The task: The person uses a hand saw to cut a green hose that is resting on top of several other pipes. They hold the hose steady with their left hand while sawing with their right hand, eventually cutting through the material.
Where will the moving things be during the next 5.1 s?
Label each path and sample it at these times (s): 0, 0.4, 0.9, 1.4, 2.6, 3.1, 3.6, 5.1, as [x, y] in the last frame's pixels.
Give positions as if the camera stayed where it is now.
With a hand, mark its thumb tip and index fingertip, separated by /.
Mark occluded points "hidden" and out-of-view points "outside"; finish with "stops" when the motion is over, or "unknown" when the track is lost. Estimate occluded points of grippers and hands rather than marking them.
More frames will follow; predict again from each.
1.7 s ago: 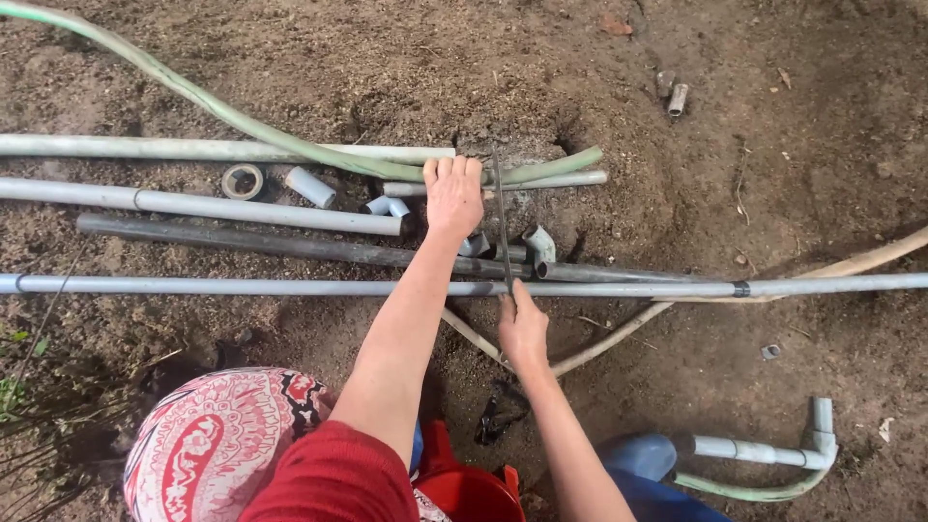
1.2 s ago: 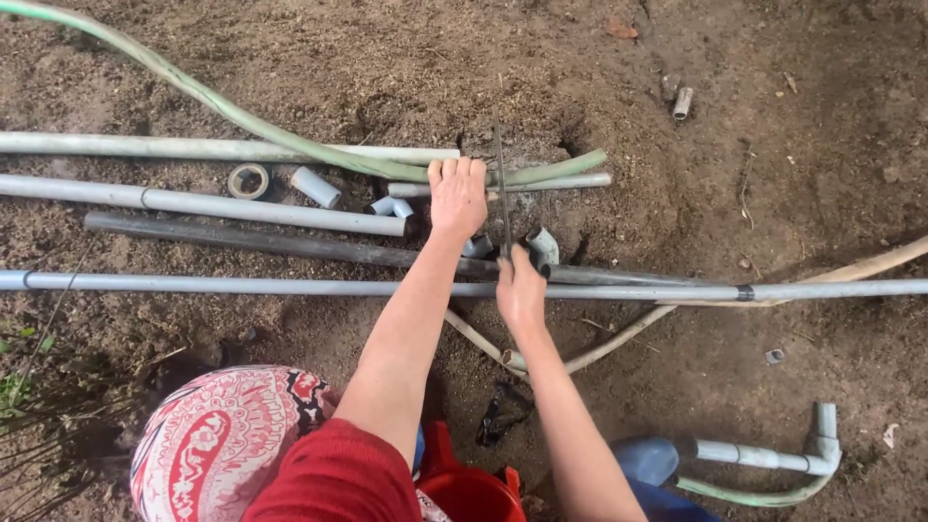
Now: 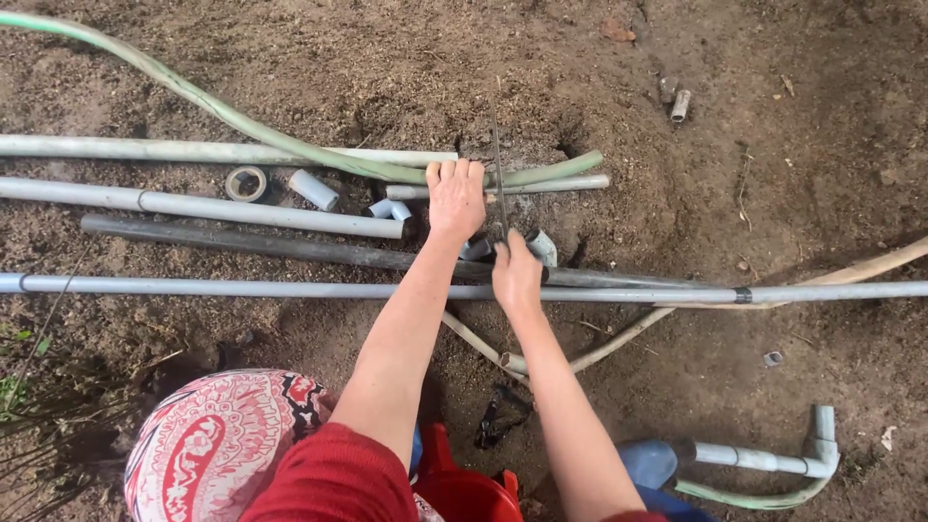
thin hand saw: [500, 184] [503, 225] [501, 182] [504, 186] [509, 229] [502, 199] [501, 175] [508, 220]
right hand: [498, 244]/[507, 232] [501, 298]/[505, 279] [498, 248]/[507, 234] [500, 247]/[509, 233] [511, 299]/[514, 280] [500, 263]/[506, 248] [506, 238]/[513, 224] [504, 283]/[513, 266]

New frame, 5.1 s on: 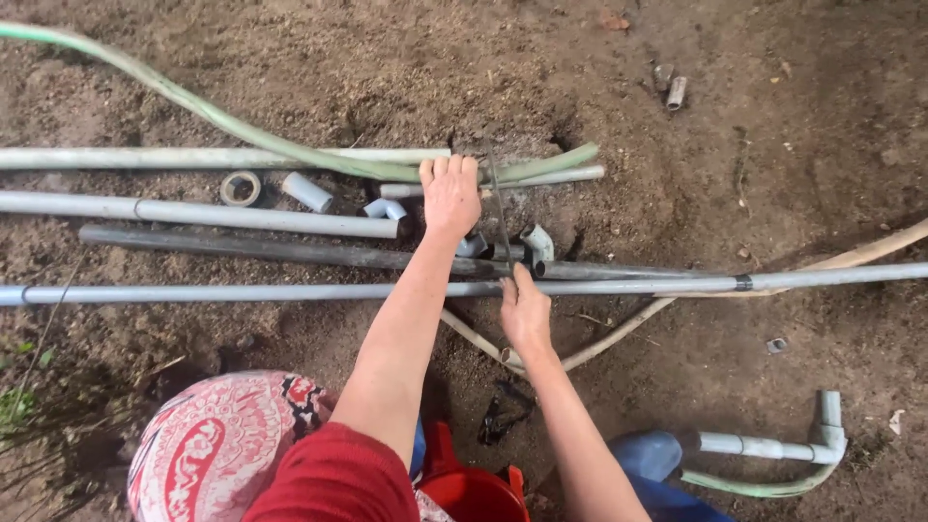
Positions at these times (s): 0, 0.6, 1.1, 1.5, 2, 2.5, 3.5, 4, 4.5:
long green hose: [283, 148] [281, 145] [288, 152] [295, 171] [310, 193] [290, 178] [368, 144] hidden hidden
thin hand saw: [502, 218] [498, 192] [527, 271] [600, 255] [615, 241] [588, 206] [574, 193] [601, 180] outside
left hand: [474, 189]/[469, 174] [472, 185]/[469, 176] [469, 190]/[463, 175] [474, 202]/[466, 181] [462, 205]/[466, 179] [407, 183]/[411, 143] [380, 168]/[385, 138] unknown
right hand: [500, 281]/[509, 263] [496, 253]/[501, 238] [526, 324]/[530, 307] [583, 314]/[600, 301] [581, 298]/[589, 287] [554, 269]/[558, 257] [556, 250]/[559, 237] [562, 246]/[565, 235] [840, 333]/[822, 319]

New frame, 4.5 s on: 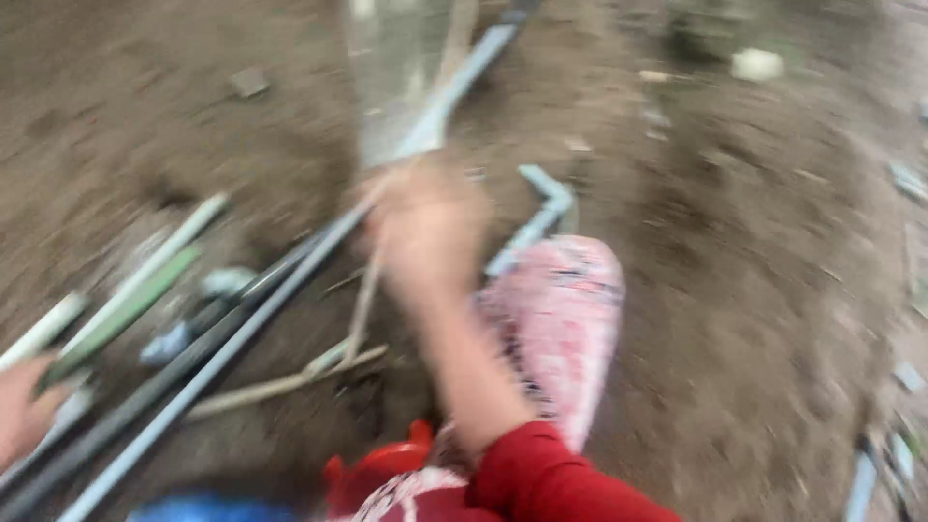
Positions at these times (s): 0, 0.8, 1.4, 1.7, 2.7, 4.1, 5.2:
thin hand saw: [394, 94] [183, 289] [142, 337] [137, 346] [118, 330] [122, 336] [105, 320]
right hand: [390, 203]/[379, 202] [221, 367]/[230, 334] [197, 400]/[203, 364] [217, 396]/[188, 364] [200, 380]/[161, 348] [198, 386]/[165, 355] [183, 368]/[156, 340]

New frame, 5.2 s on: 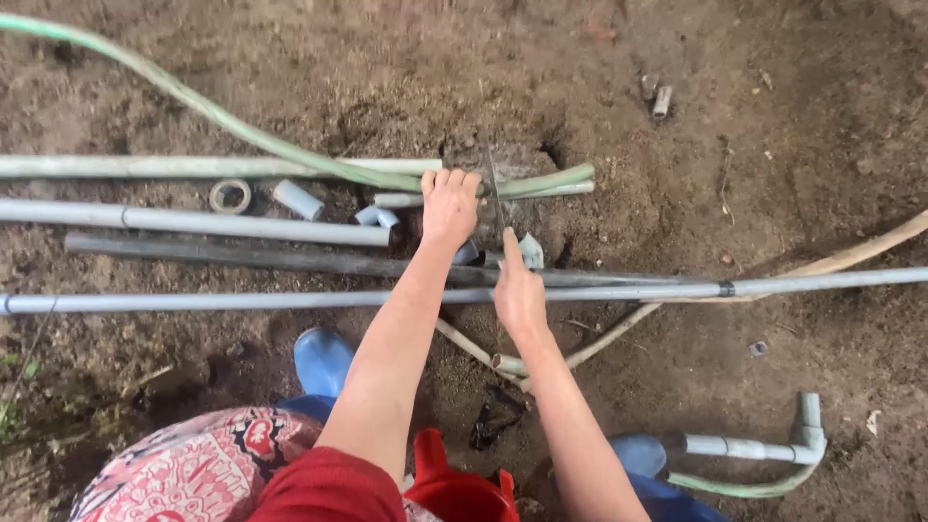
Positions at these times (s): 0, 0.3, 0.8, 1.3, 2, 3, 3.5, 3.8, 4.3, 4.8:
thin hand saw: [494, 188] [496, 219] [498, 208] [497, 210] [496, 192] [498, 213] [499, 210] [492, 178] [497, 191] [499, 209]
right hand: [502, 267]/[505, 232] [502, 294]/[505, 257] [504, 290]/[507, 252] [507, 296]/[510, 254] [500, 271]/[503, 235] [503, 296]/[508, 258] [502, 290]/[507, 252] [498, 258]/[502, 224] [499, 273]/[501, 236] [500, 287]/[502, 247]

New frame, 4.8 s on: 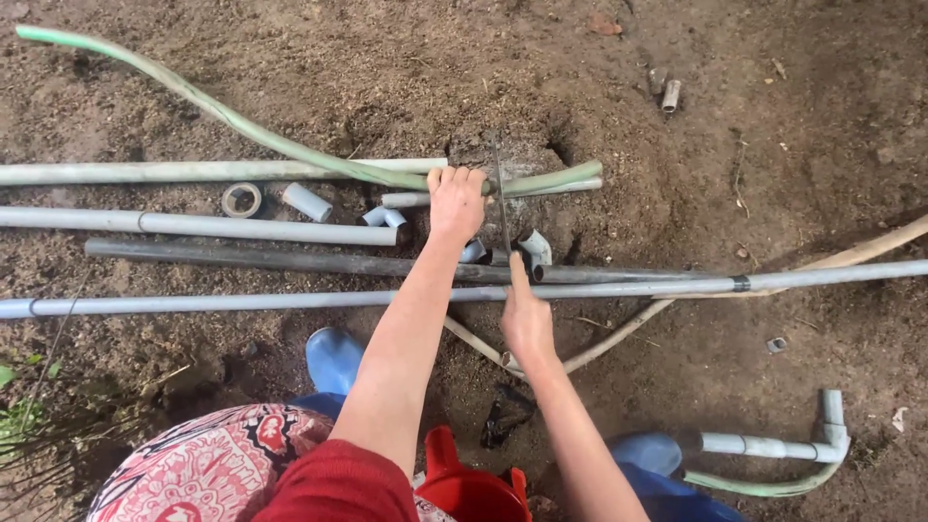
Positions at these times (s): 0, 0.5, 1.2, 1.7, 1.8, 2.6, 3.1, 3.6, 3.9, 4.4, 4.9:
thin hand saw: [503, 209] [498, 215] [504, 214] [504, 195] [503, 179] [501, 172] [503, 194] [509, 220] [504, 185] [503, 180] [506, 201]
right hand: [505, 287]/[507, 247] [504, 296]/[506, 255] [508, 297]/[509, 256] [514, 274]/[516, 238] [510, 255]/[514, 220] [507, 246]/[512, 214] [510, 270]/[515, 237] [513, 303]/[517, 265] [508, 264]/[512, 224] [512, 263]/[516, 228] [509, 280]/[513, 242]

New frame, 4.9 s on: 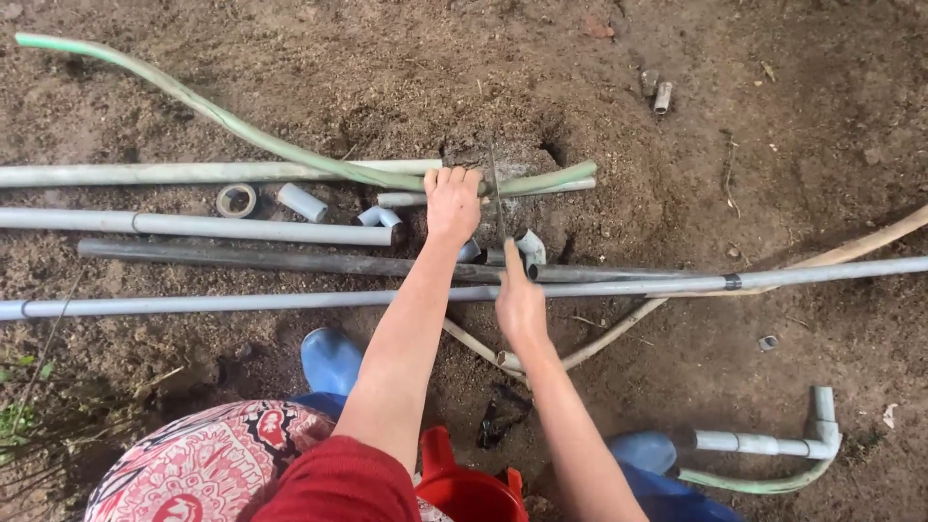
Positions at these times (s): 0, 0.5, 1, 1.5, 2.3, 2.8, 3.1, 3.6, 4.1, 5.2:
thin hand saw: [499, 199] [501, 213] [499, 213] [497, 196] [497, 180] [501, 199] [500, 188] [494, 178] [498, 208] [494, 180]
right hand: [502, 277]/[506, 240] [508, 297]/[511, 259] [506, 297]/[511, 258] [505, 276]/[508, 236] [506, 254]/[508, 218] [505, 278]/[510, 239] [507, 267]/[509, 227] [503, 252]/[506, 216] [501, 296]/[503, 253] [504, 257]/[508, 221]

